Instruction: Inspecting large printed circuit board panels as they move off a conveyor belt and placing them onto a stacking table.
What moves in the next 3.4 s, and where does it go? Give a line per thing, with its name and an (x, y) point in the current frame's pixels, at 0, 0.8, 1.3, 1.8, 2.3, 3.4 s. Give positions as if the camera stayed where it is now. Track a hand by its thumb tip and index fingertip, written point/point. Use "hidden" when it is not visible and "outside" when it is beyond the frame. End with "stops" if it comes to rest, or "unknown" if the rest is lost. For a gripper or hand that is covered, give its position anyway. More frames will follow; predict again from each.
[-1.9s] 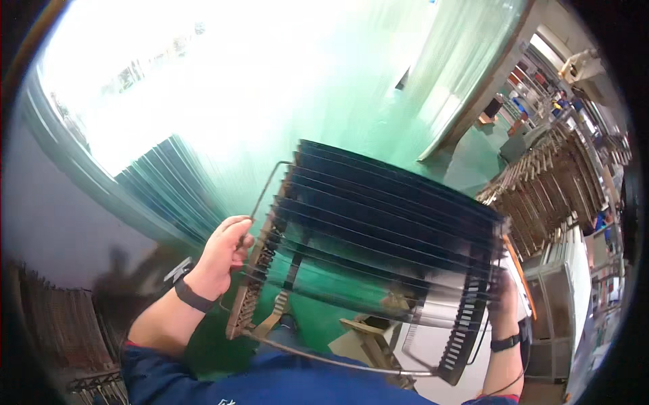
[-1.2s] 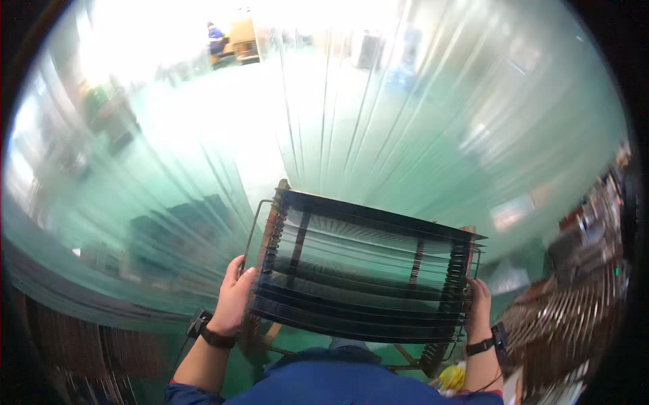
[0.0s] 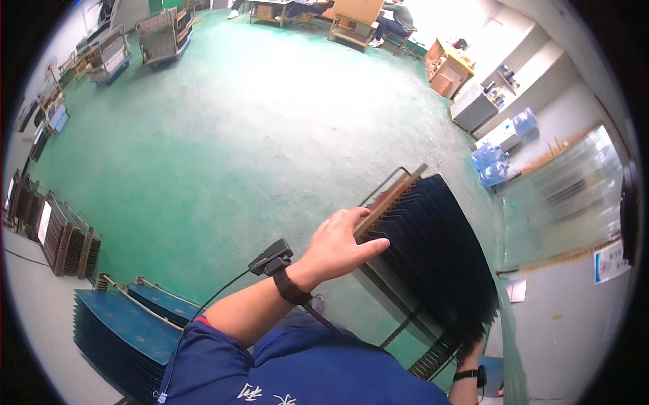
metal rack loaded with dark panels: (426, 268) (347, 120) (318, 53) (316, 29) (311, 10) (305, 26)
left hand: (382, 242)/(361, 212) (298, 80)/(294, 85) (266, 42)/(263, 47) (280, 15)/(278, 19) (274, 8)/(273, 12) (271, 4)/(269, 5)
right hand: (476, 329)/(470, 324) (423, 170)/(418, 169) (374, 62)/(374, 64) (362, 44)/(361, 46) (348, 10)/(348, 11) (308, 23)/(309, 24)

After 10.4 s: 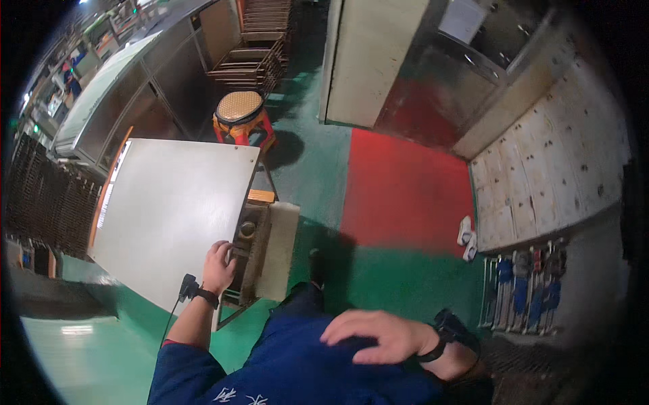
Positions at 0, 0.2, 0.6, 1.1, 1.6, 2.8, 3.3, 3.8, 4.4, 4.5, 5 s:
left hand: (234, 259)/(233, 246) (268, 216)/(268, 199) (297, 156)/(298, 147) (267, 125)/(262, 123) (175, 157)/(165, 159) (229, 109)/(220, 117) (238, 98)/(236, 107) (236, 114)/(238, 124) (237, 84)/(246, 87) (235, 80)/(243, 82) (229, 62)/(236, 61)
right hand: (358, 360)/(336, 339) (388, 263)/(369, 254) (438, 231)/(440, 234) (359, 62)/(359, 63) (309, 63)/(310, 64) (134, 57)/(128, 60) (135, 56)/(129, 59) (136, 55)/(129, 58) (144, 52)/(134, 55) (145, 50)/(135, 53) (147, 47)/(138, 51)

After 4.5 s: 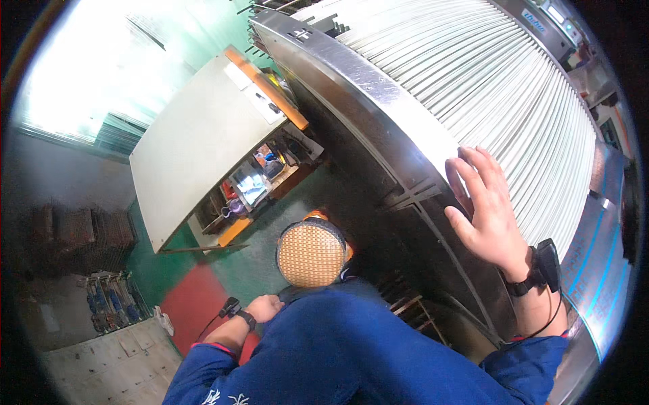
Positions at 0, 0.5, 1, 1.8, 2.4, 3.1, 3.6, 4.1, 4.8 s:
stack of blue-striped copper circuit panels: hidden hidden hidden (604, 298) (604, 299) hidden (609, 181) (458, 114) (420, 132)
left hand: (283, 304)/(276, 309) (276, 320)/(272, 327) (264, 258)/(263, 256) (465, 143)/(473, 127) (464, 140)/(471, 128) (468, 145)/(475, 131) (468, 115)/(470, 115) (352, 149)/(354, 131) (336, 154)/(347, 138)
right hand: (456, 209)/(462, 170) (455, 220)/(456, 183) (446, 214)/(447, 181) (558, 372)/(561, 368) (585, 340)/(586, 332) unknown

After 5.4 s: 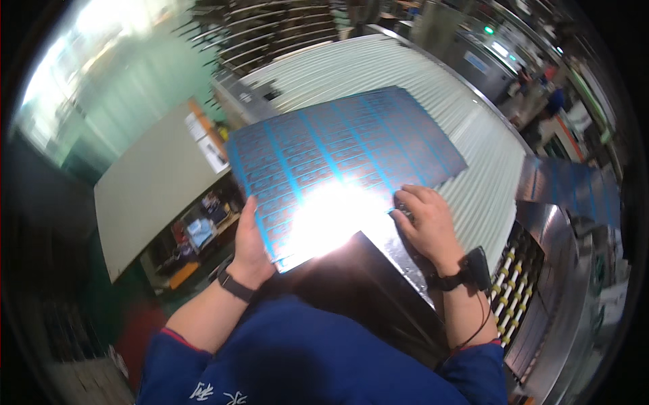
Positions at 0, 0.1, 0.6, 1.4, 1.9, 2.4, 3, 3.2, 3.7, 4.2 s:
stack of blue-striped copper circuit panels: (340, 170) (347, 168) (352, 160) (346, 154) (353, 150) (353, 149) (362, 145) (381, 139) (385, 125) (386, 136)
left hand: (254, 195)/(289, 189) (257, 197)/(290, 190) (260, 195)/(283, 191) (263, 188)/(266, 174) (253, 180)/(260, 182) (248, 174)/(258, 173) (250, 160)/(258, 161) (265, 138)/(277, 142) (297, 129)/(308, 130) (301, 141)/(304, 129)
right hand: (397, 214)/(402, 198) (398, 213)/(403, 198) (400, 210)/(401, 189) (419, 204)/(416, 180) (416, 204)/(413, 183) (415, 195)/(415, 177) (427, 182)/(429, 166) (428, 180)/(429, 165) (506, 178)/(518, 174) (552, 253)/(547, 254)

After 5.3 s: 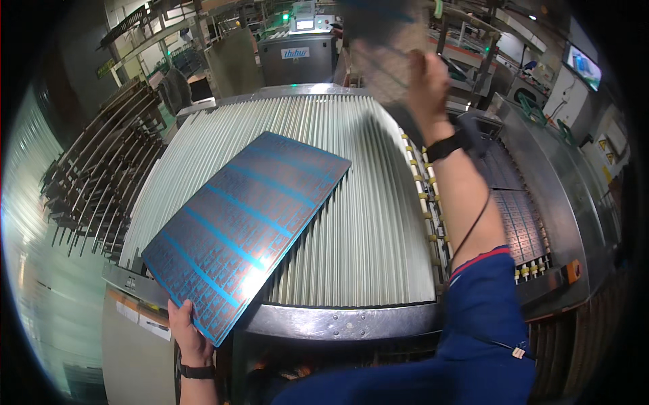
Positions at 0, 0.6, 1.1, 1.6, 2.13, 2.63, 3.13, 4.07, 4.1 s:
stack of blue-striped copper circuit panels: (243, 223) (255, 233) (260, 225) (256, 218) (259, 221) (264, 230) (259, 239) (237, 268) (238, 274)
blue-striped copper circuit panel: (385, 46) (250, 227) (256, 217) (253, 212) (256, 216) (261, 225) (258, 234) (236, 263) (237, 269)
blue-striped copper circuit panel: (519, 228) (519, 228) (519, 228) (519, 228) (519, 228) (470, 225) (482, 214) (219, 233) (228, 243)
left hand: (187, 302)/(183, 285) (145, 278)/(172, 260) (161, 272)/(172, 262) (164, 268)/(170, 263) (172, 270)/(173, 260) (189, 271)/(183, 256) (193, 273)/(187, 253) (156, 268)/(184, 252) (155, 268)/(184, 253)
right hand: (412, 55)/(409, 58) (284, 266)/(274, 249) (426, 195)/(422, 190) (424, 193)/(418, 187) (446, 185)/(443, 178) (512, 233)/(521, 236) (517, 228)/(515, 229) (341, 201)/(330, 188) (335, 209)/(320, 198)

